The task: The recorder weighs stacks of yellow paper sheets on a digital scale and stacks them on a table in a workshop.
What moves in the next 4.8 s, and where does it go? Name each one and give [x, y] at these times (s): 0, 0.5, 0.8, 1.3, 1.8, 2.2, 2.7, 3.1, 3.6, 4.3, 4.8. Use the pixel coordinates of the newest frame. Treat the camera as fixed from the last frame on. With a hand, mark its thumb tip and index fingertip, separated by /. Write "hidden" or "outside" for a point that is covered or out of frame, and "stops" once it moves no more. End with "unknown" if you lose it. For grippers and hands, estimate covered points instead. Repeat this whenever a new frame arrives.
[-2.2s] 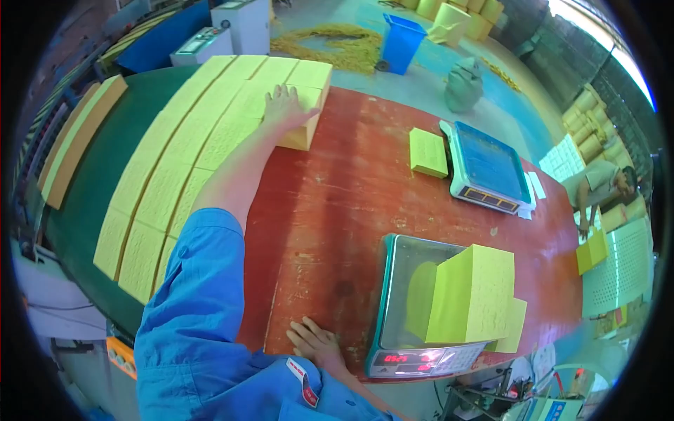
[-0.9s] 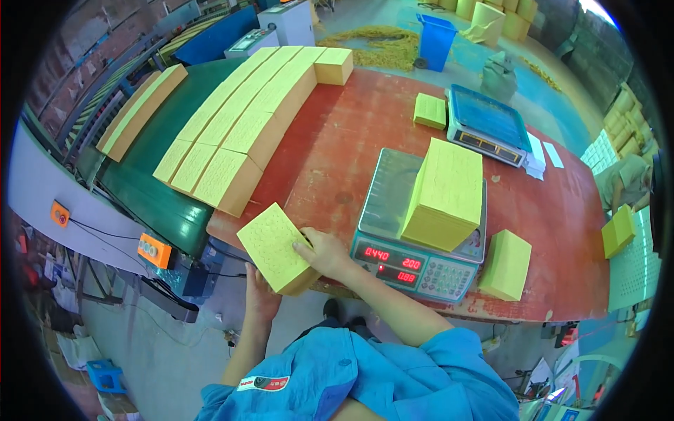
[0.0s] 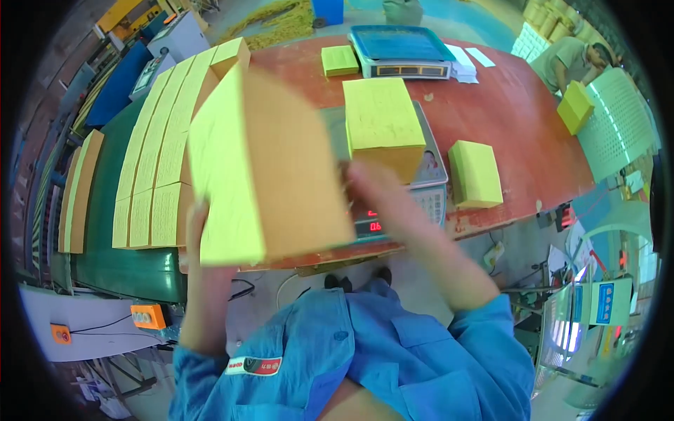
yellow paper stack: [265, 168] [392, 79] [396, 82] [386, 84] [390, 113] stops
thin sheaf of yellow paper: hidden hidden hidden hidden hidden hidden hidden hidden [478, 171] [494, 198] [492, 208]
left hand: [205, 201]/[237, 179] [353, 56]/[353, 71] [360, 56]/[356, 73] [315, 67]/[336, 79] [284, 113]/[296, 107] [248, 277]/[256, 276] [244, 246]/[255, 244] [412, 242]/[415, 237] [474, 202]/[476, 194] [489, 228]/[492, 222] [470, 218]/[469, 217]
right hand: [349, 172]/[334, 181] [413, 80]/[401, 92] [412, 84]/[403, 97] [419, 89]/[409, 88] [455, 99]/[437, 89] [515, 192]/[502, 188] [495, 211]/[485, 204] [485, 244]/[476, 238] [515, 248]/[507, 245] [514, 215]/[498, 217] [509, 224]/[503, 217]

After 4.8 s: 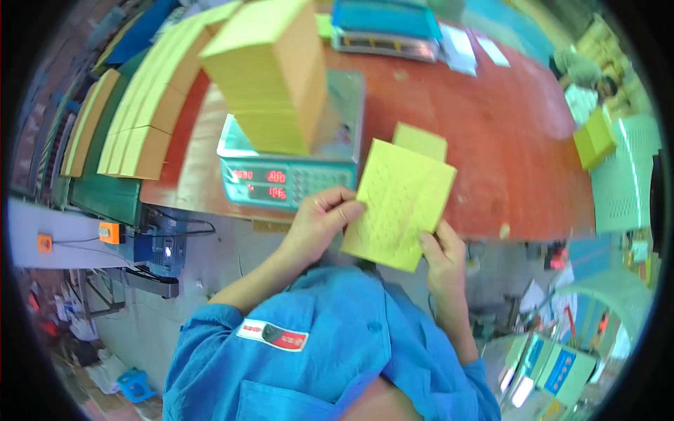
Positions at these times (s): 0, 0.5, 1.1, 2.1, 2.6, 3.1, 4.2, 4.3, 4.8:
yellow paper stack: [265, 58] [265, 58] [265, 58] [265, 58] [265, 58] [265, 58] [243, 83] [239, 87] [442, 79]
yellow paper stack: [282, 124] [282, 124] [282, 124] [282, 124] [282, 124] [282, 124] [274, 139] [268, 143] [469, 136]
thin sheaf of yellow paper: [399, 204] outside [273, 17] [266, 18] hidden hidden hidden hidden hidden
left hand: [357, 206]/[361, 205] outside/[225, 15] [245, 16]/[240, 28] [228, 20]/[233, 34] [169, 107]/[177, 110] [177, 76]/[191, 77] [218, 36]/[237, 43] [206, 45]/[228, 52] [417, 41]/[428, 53]
right hand: [423, 231]/[419, 220] outside [298, 8]/outside [302, 9]/[313, 4] [401, 113]/[399, 101] [374, 88]/[370, 83] [281, 172]/[272, 174] [274, 164]/[264, 167] [498, 161]/[481, 152]

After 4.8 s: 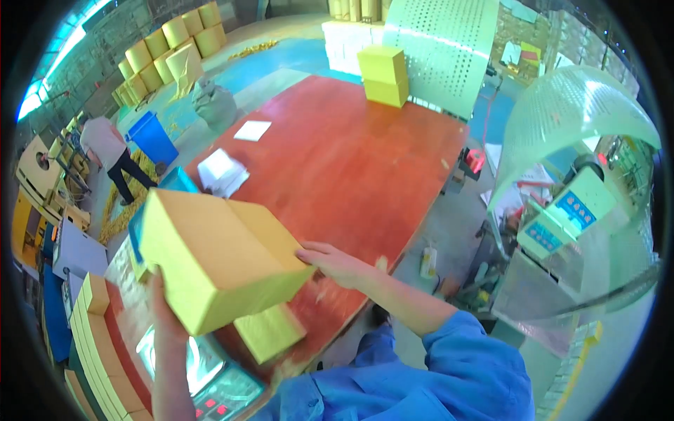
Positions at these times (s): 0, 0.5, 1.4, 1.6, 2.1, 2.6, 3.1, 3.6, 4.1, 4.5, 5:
yellow paper stack: [202, 258] [327, 122] [384, 67] [372, 74] stops
yellow paper stack: [272, 253] [357, 155] [388, 96] [377, 100] stops
yellow paper stack: hidden hidden hidden [81, 308] [81, 308] [81, 308] [81, 308] [87, 300] [99, 298] [102, 296] [114, 338]
yellow paper stack: [93, 298] [93, 298] [93, 298] [93, 298] [93, 298] [93, 298] [93, 298] [93, 298] [103, 288] [109, 283] [118, 328]
left hand: [155, 273]/[175, 257] [330, 107]/[329, 122] [395, 98]/[376, 93] [293, 172]/[274, 160] outside/[168, 417] outside [85, 345]/[88, 347] [88, 286]/[88, 293] [100, 276]/[93, 279] [104, 268]/[101, 260] [116, 312]/[110, 304]
right hand: [299, 254]/[289, 257] [385, 145]/[383, 146] [420, 150]/[415, 147] [410, 149]/[406, 147] [238, 332]/[225, 334] outside outside outside/[213, 416] outside outside outside

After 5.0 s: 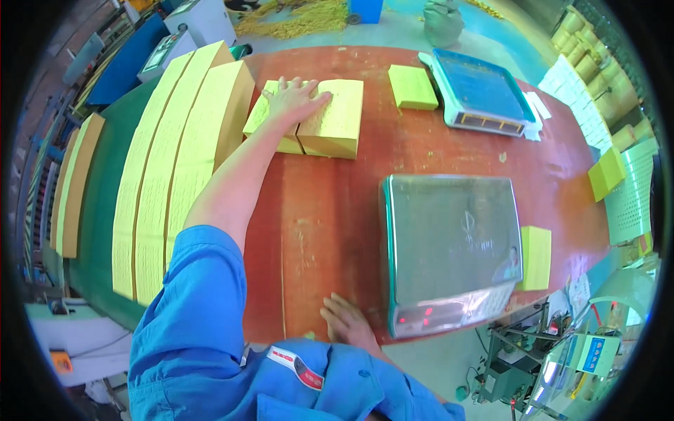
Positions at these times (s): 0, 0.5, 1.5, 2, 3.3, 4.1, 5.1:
yellow paper stack: [274, 118] [266, 270] [319, 343] [491, 231] [478, 263] stops
yellow paper stack: [333, 118] [356, 242] [356, 242] [356, 242] [275, 312] [306, 359] [497, 182]
left hand: [329, 98]/[314, 82] [297, 222]/[263, 196] [255, 365]/[282, 338] [442, 256]/[485, 234] [258, 358]/[233, 337] [264, 390]/[279, 358] [530, 183]/[477, 164]
right hand: [332, 326]/[325, 309] [341, 367]/[332, 354] [341, 390]/[352, 357] [498, 261]/[518, 221] [298, 317]/[292, 281] [380, 356]/[370, 331] [529, 185]/[512, 189]

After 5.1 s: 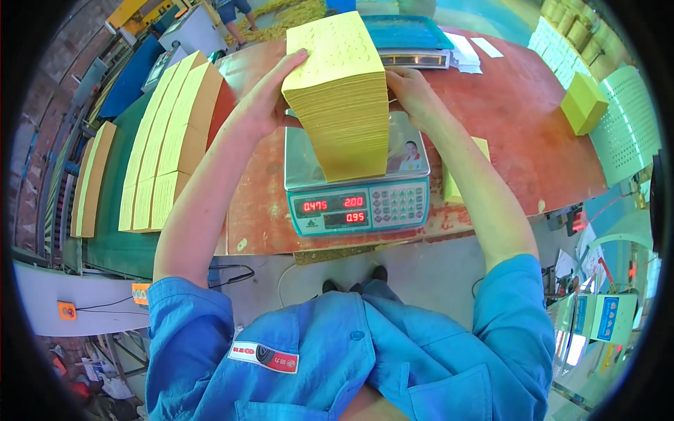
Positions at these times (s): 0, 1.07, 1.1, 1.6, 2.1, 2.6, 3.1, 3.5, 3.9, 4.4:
thin sheaf of yellow paper: hidden hidden hidden hidden hidden [474, 164] [474, 162] [487, 204] [418, 84] [330, 37]
left hand: [304, 51]/[312, 68] [221, 168]/[245, 155] [208, 192]/[229, 180] [246, 255]/[260, 249] [295, 222]/[306, 228] [465, 202]/[467, 194] [465, 193]/[466, 188] [473, 227]/[463, 193] [379, 103]/[370, 90] [294, 37]/[296, 43]
right hand: [377, 71]/[368, 81] [452, 104]/[427, 97] [471, 119]/[442, 110] [452, 218]/[430, 217] [431, 247]/[417, 240] [445, 260]/[434, 253] [493, 237]/[483, 234] [496, 221]/[491, 204] [459, 113]/[446, 89] [364, 30]/[368, 18]

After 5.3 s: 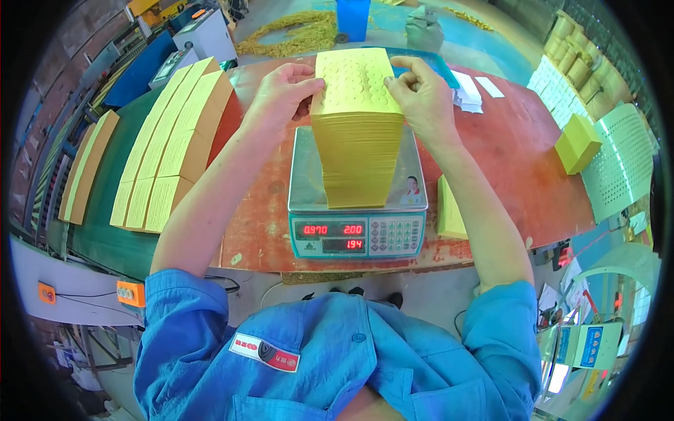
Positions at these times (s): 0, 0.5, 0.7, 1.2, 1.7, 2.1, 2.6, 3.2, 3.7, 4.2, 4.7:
yellow paper stack: [358, 182] [358, 182] [358, 182] [358, 182] [343, 198] [333, 188] [488, 172] [545, 166] [556, 163] [566, 161] [566, 161]
yellow paper stack: [357, 126] [357, 126] [357, 126] [357, 126] [334, 141] [320, 137] [490, 129] [563, 137] [572, 135] [579, 141] [579, 141]
left hand: [323, 78]/[318, 74] [209, 207]/[215, 204] [205, 222]/[211, 219] [238, 114]/[253, 115] [318, 89]/[325, 107] [291, 92]/[302, 106] [450, 98]/[452, 109] [563, 126]/[545, 130] [575, 129]/[560, 138] [402, 146]/[386, 152] [172, 196]/[154, 190]
right hand: [387, 82]/[393, 67] [456, 161]/[452, 151] [446, 168]/[442, 159] [412, 118]/[402, 115] [388, 148]/[382, 136] [348, 219]/[334, 220] [512, 184]/[498, 178] [561, 178]/[560, 176] [560, 195]/[560, 190] [552, 177]/[549, 171] [335, 297]/[325, 297]

